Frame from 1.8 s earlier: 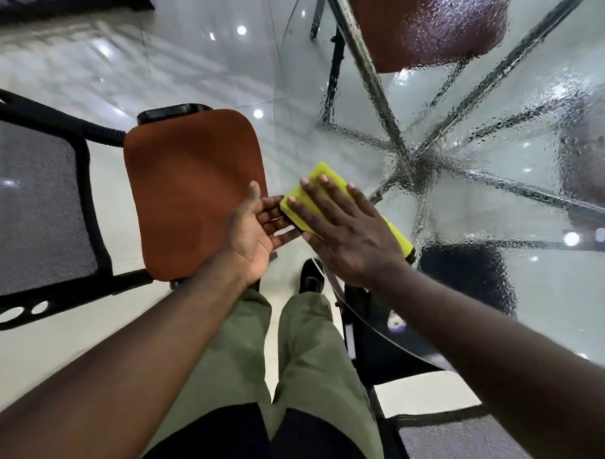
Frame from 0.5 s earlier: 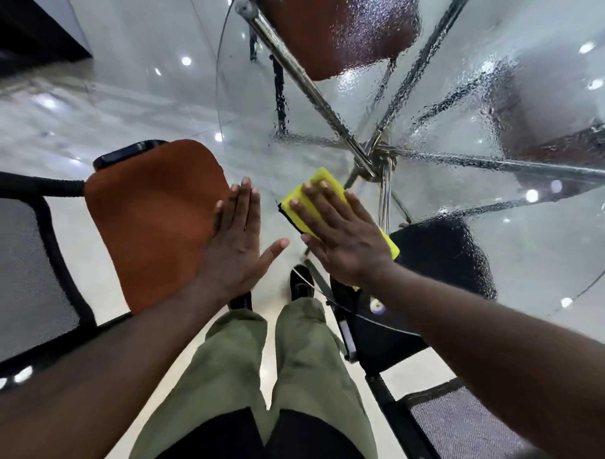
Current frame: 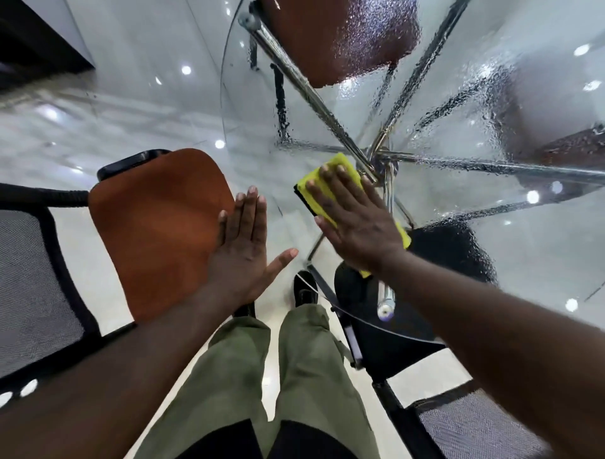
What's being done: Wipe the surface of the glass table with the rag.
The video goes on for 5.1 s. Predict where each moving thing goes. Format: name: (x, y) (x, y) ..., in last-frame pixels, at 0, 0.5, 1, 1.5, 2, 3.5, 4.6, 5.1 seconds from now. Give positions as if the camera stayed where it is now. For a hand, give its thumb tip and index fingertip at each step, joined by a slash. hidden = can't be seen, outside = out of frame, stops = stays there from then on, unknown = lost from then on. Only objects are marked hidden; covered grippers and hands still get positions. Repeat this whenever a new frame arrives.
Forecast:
yellow rag with black trim: (351, 213) (341, 205) (314, 189) (292, 173) (275, 150) (348, 98) (370, 100) (398, 123)
left hand: (292, 251)/(257, 200) (293, 249)/(257, 199) (285, 246)/(224, 183) (283, 245)/(230, 179) (286, 242)/(228, 180) (297, 208)/(250, 147) (323, 184)/(297, 136) (323, 186)/(307, 139)
right hand: (322, 213)/(314, 177) (310, 205)/(306, 168) (283, 195)/(270, 160) (263, 185)/(249, 150) (253, 154)/(233, 124) (320, 83)/(330, 47) (344, 102)/(348, 64) (374, 105)/(388, 70)

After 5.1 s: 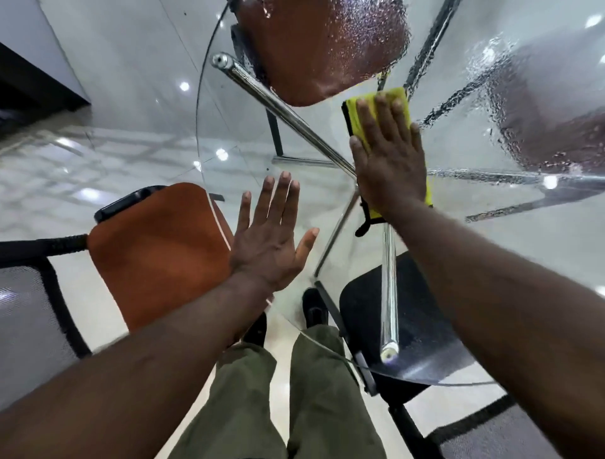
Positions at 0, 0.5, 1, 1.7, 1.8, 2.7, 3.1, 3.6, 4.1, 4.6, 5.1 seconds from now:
yellow rag with black trim: (386, 155) (411, 182) (422, 254) (406, 305) (443, 306) (421, 335) (464, 344) (473, 321) (430, 264) (435, 263) (426, 329)
left hand: (311, 230)/(289, 183) (314, 231)/(290, 184) (315, 234)/(291, 185) (336, 271)/(345, 226) (336, 272)/(350, 231) (336, 273)/(350, 231) (335, 272)/(350, 231) (335, 271)/(349, 229) (333, 270)/(347, 227) (334, 270)/(347, 228) (335, 272)/(350, 231)
right hand: (358, 140)/(369, 101) (383, 165)/(400, 129) (402, 229)/(429, 200) (389, 289)/(399, 253) (427, 282)/(452, 253) (408, 318)/(431, 291) (454, 326)/(482, 302) (467, 293)/(510, 287) (405, 237)/(427, 207) (405, 255)/(413, 218) (412, 313)/(434, 284)

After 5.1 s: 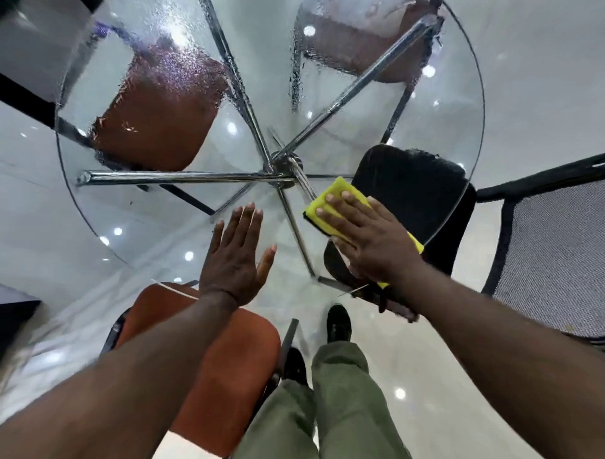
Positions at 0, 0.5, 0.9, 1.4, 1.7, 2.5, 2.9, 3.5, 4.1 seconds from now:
yellow rag with black trim: (361, 230) (366, 273) (375, 280) (397, 258) (421, 239) (422, 248) (383, 273) (177, 302) (187, 300)
left hand: (269, 247)/(254, 211) (267, 247)/(254, 212) (269, 246)/(255, 212) (343, 242)/(338, 201) (343, 237)/(342, 200) (339, 235)/(340, 201) (278, 267)/(252, 245) (152, 355)/(174, 343) (136, 358)/(163, 336)
right hand: (344, 228)/(338, 196) (344, 266)/(377, 248) (381, 259)/(421, 260) (416, 225)/(447, 229) (433, 212)/(458, 214) (428, 218)/(445, 213) (366, 291)/(358, 256) (190, 310)/(160, 302) (184, 315)/(143, 299)

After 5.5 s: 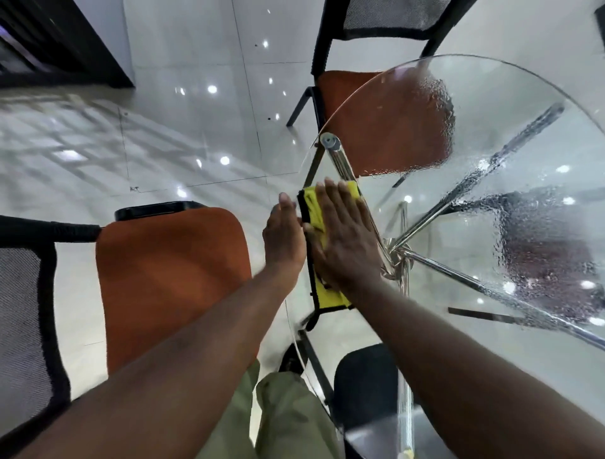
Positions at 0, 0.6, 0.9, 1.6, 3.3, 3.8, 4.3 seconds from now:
yellow rag with black trim: (333, 244) (374, 233) (343, 159) (380, 170) hidden hidden (377, 165)
left hand: (282, 190)/(304, 207) (299, 197)/(290, 217) (298, 196)/(290, 217) (299, 196)/(291, 215) (298, 198)/(292, 215) (294, 197)/(292, 215) (301, 194)/(289, 212)
right hand: (311, 218)/(320, 180) (350, 227)/(346, 192) (318, 157)/(313, 122) (362, 159)/(362, 126) unknown

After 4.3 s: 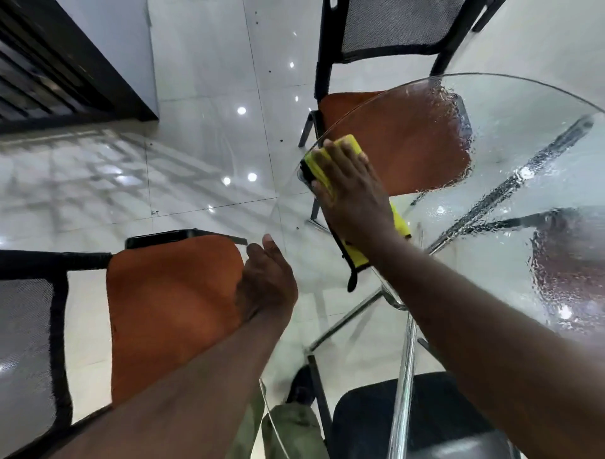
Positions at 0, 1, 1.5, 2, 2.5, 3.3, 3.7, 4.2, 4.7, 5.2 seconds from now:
yellow rag with black trim: (353, 202) (369, 228) (440, 292) (463, 369) (439, 428) outside outside outside outside outside
left hand: (267, 236)/(264, 251) (292, 241)/(263, 237) (362, 353)/(357, 304) (363, 356)/(370, 312) (366, 360)/(370, 311) (407, 454)/(429, 411) outside outside outside outside
right hand: (322, 193)/(324, 159) (338, 217)/(341, 186) (414, 270)/(425, 238) (437, 337)/(463, 309) (416, 402)/(439, 368) outside outside outside outside outside

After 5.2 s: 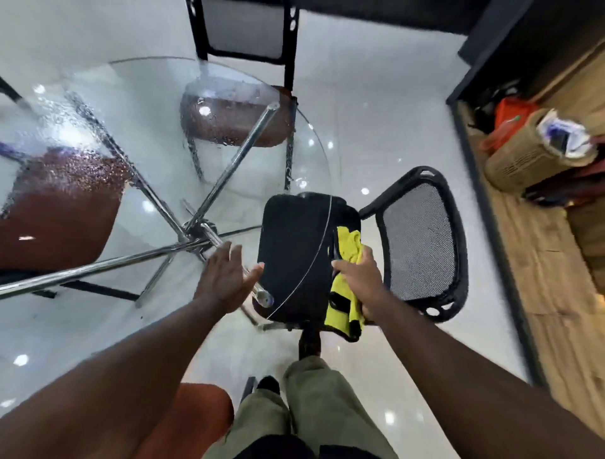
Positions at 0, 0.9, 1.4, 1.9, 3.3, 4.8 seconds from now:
yellow rag with black trim: (346, 282) outside outside outside outside (305, 157)
left hand: (266, 265)/(245, 248) outside outside outside/(604, 33) (403, 8)/(373, 57) (355, 189)/(329, 201)
right hand: (336, 262)/(350, 252) outside outside outside outside (314, 168)/(302, 182)

